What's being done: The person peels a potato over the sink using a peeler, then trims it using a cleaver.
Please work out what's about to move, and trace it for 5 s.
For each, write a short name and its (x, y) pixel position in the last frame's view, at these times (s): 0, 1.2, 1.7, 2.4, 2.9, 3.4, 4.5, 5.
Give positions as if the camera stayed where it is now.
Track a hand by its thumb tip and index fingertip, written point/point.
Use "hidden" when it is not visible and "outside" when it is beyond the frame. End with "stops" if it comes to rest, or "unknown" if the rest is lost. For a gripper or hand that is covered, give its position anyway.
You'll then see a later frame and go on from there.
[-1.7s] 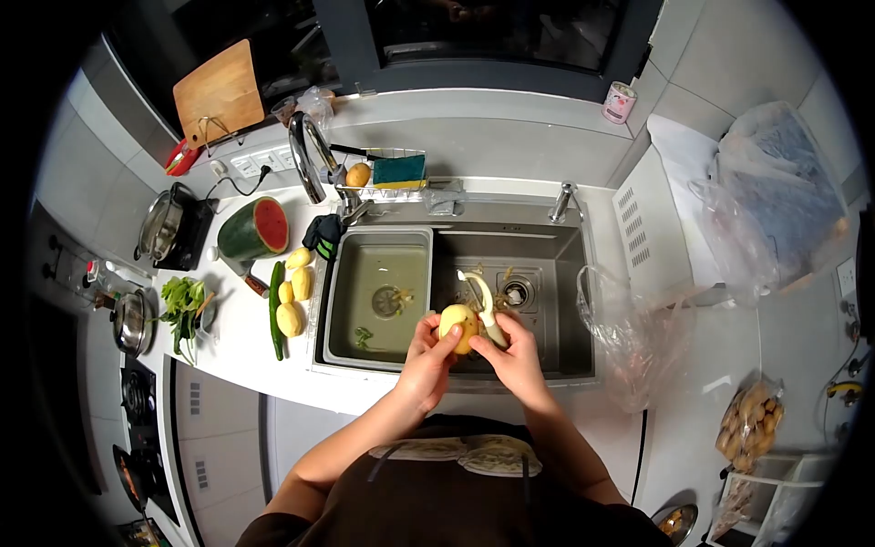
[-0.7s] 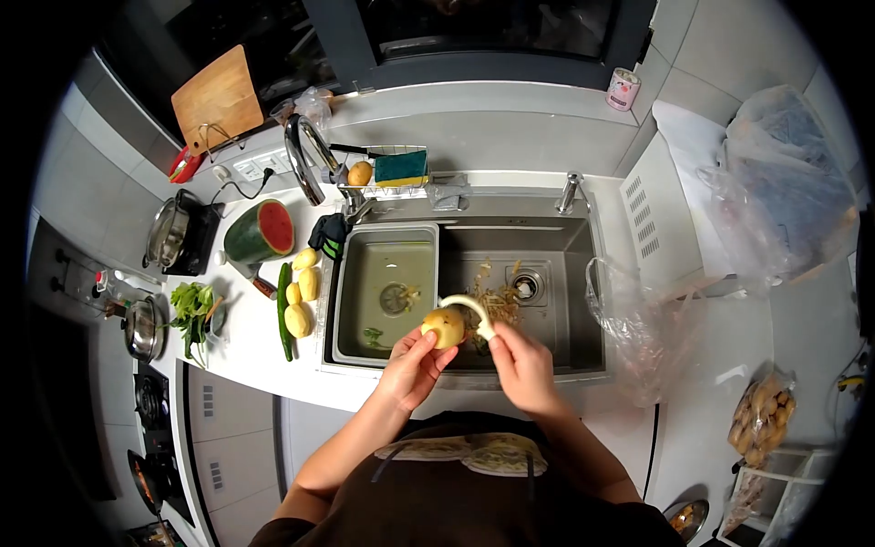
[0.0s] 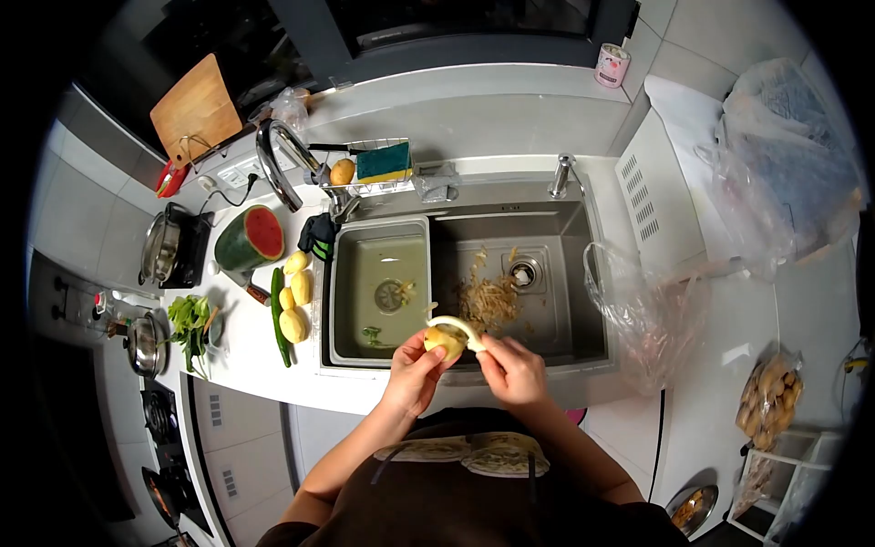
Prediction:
yellow potato: (443, 342) (444, 332) (444, 336) (442, 345) (444, 339) (441, 344) (352, 338) (276, 353)
cream vegetable peeler: (463, 331) (501, 309) (462, 342) (465, 337) (460, 339) (465, 335) (468, 313) (393, 344)
left hand: (443, 347)/(446, 328) (439, 333)/(444, 317) (447, 345)/(444, 329) (451, 353)/(441, 331) (439, 349)/(442, 328) (442, 362)/(435, 325) (347, 352)/(354, 342) (262, 357)/(279, 350)
right hand: (483, 354)/(483, 336) (510, 328)/(509, 321) (482, 362)/(481, 339) (489, 358)/(489, 342) (477, 363)/(479, 342) (486, 355)/(484, 342) (470, 335)/(478, 335) (329, 376)/(331, 366)

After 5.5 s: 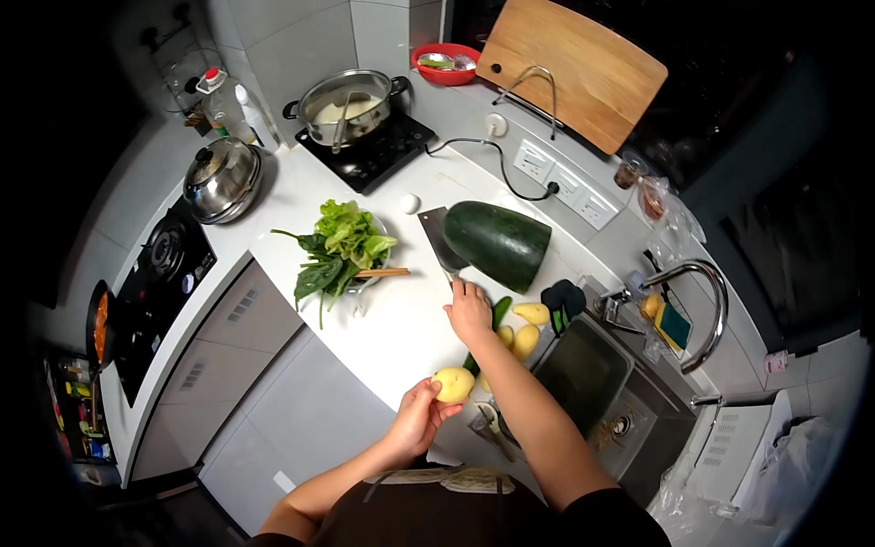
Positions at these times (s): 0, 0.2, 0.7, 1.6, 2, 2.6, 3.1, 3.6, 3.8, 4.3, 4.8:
yellow potato: (453, 386) (440, 382) (487, 396) (665, 500) (666, 495) (671, 496) (669, 506) (662, 517) (660, 517) (654, 513) (646, 512)
steel cleaver with wooden handle: (440, 242) (437, 246) (496, 290) (706, 479) (703, 470) (707, 470) (705, 474) (700, 477) (701, 475) (701, 475) (694, 471)
left hand: (436, 381)/(450, 380) (422, 377)/(438, 377) (482, 401)/(484, 384) (659, 515)/(667, 488) (659, 512)/(667, 487) (663, 513)/(677, 484) (659, 520)/(682, 490) (658, 525)/(669, 505) (663, 521)/(660, 509) (675, 492)/(653, 512) (666, 488)/(647, 517)
right hand: (447, 306)/(455, 281) (442, 301)/(451, 274) (525, 391)/(540, 358) (676, 521)/(672, 523) (676, 515)/(671, 519) (680, 515)/(675, 518) (679, 519)/(674, 528) (676, 524)/(672, 527) (676, 523)/(674, 525) (677, 520)/(674, 524) (678, 513)/(673, 519)

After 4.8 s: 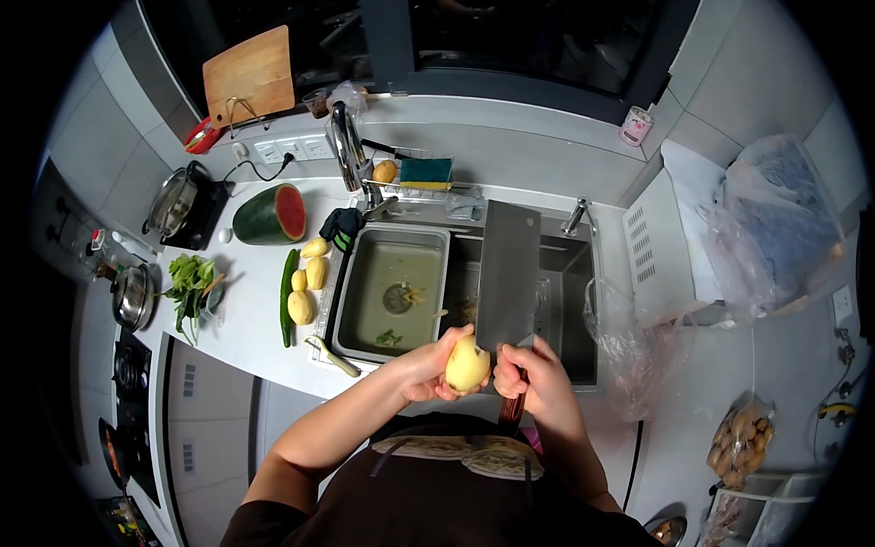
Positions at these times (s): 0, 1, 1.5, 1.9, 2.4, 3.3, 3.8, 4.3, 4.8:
yellow potato: (468, 364) (473, 314) (426, 316) (428, 324) (435, 334) (446, 341) (445, 336) (444, 344) (441, 365)
steel cleaver with wooden handle: (509, 280) (543, 252) (535, 260) (512, 276) (516, 267) (524, 271) (550, 278) (531, 276) (513, 289)
left hand: (469, 319)/(482, 371) (474, 332)/(462, 298) (400, 306)/(436, 300) (410, 313)/(429, 308) (423, 332)/(429, 315) (429, 341)/(454, 315) (454, 351)/(442, 307) (437, 327)/(458, 326) (457, 321)/(458, 350)
right hand: (509, 345)/(509, 357) (492, 314)/(502, 306) (521, 310)/(516, 320) (506, 330)/(505, 337) (490, 338)/(489, 355) (495, 345)/(498, 371) (507, 347)/(503, 372) (501, 356)/(500, 377) (497, 370)/(501, 388)

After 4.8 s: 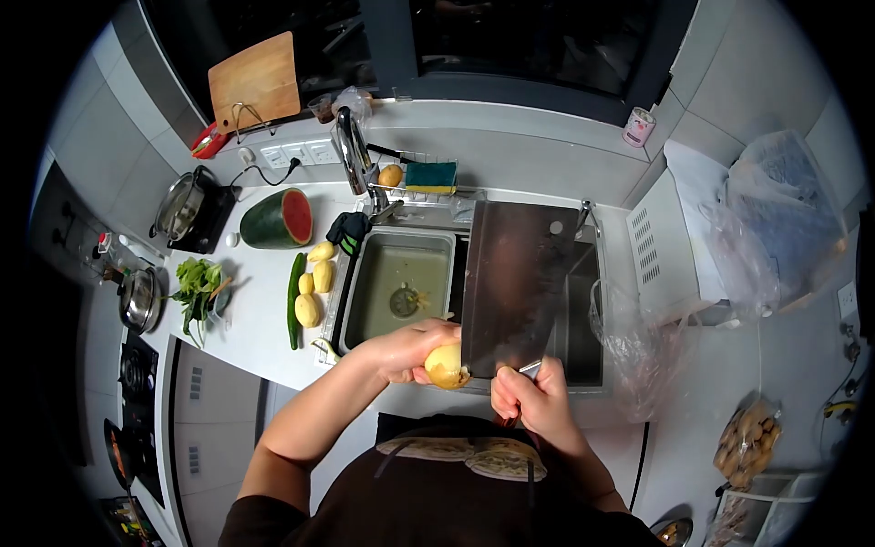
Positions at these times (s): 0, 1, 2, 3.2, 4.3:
yellow potato: (446, 365) (473, 378) (475, 296) (427, 319) (456, 323)
steel cleaver with wooden handle: (517, 289) (460, 299) (544, 229) (484, 304) (447, 344)
left hand: (462, 321)/(463, 350) (495, 334)/(496, 375) (473, 303)/(469, 280) (433, 329)/(431, 309) (459, 342)/(446, 317)
right hand: (501, 369)/(506, 387) (509, 360)/(511, 362) (496, 294)/(510, 281) (493, 348)/(492, 321) (500, 376)/(497, 354)

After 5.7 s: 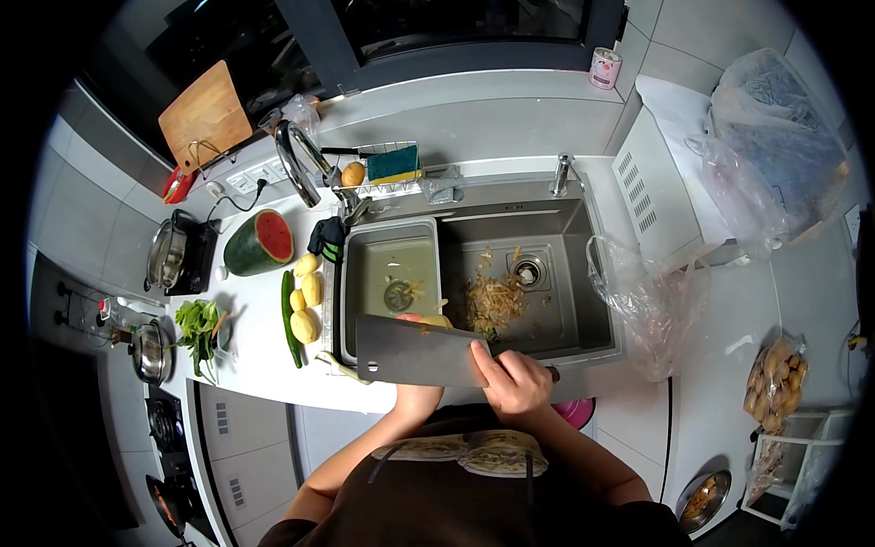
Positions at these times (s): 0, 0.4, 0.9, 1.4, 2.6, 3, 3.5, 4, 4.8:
yellow potato: (433, 323) (434, 326) (431, 346) (440, 318) (446, 330) (436, 344) (441, 326) stops
steel cleaver with wooden handle: (421, 353) (419, 360) (445, 319) (416, 351) (434, 367) (460, 321) (416, 374) (421, 372) (416, 386)
left hand: (449, 347)/(423, 324) (449, 340)/(420, 318) (451, 357)/(423, 326) (437, 342)/(439, 323) (429, 369)/(430, 350) (433, 351)/(430, 316) (445, 344)/(436, 322) (452, 351)/(432, 324) (438, 346)/(446, 333)
right hand: (485, 364)/(476, 349) (488, 374)/(480, 351) (503, 364)/(498, 339) (488, 363)/(476, 340) (505, 352)/(492, 336) (516, 352)/(513, 322) (495, 361)/(477, 343) (495, 366)/(485, 347) (494, 366)/(476, 351)

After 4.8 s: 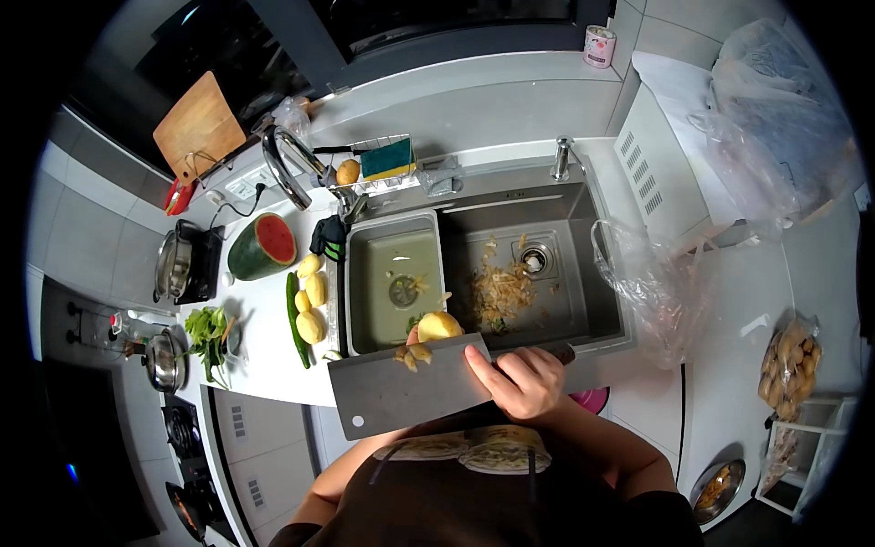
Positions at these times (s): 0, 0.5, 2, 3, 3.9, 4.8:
yellow potato: (439, 328) (444, 326) (447, 328) (449, 334) (450, 354) (453, 329)
steel cleaver with wooden handle: (412, 387) (415, 388) (422, 384) (420, 396) (456, 313) (428, 386)
left hand: (435, 345)/(443, 330) (434, 351)/(445, 338) (431, 356)/(450, 351) (430, 335)/(449, 338) (433, 356)/(444, 332) (433, 361)/(452, 350)
right hand: (492, 364)/(471, 350) (494, 362)/(472, 349) (500, 358)/(484, 344) (501, 368)/(482, 350) (518, 335)/(509, 309) (509, 358)/(488, 345)

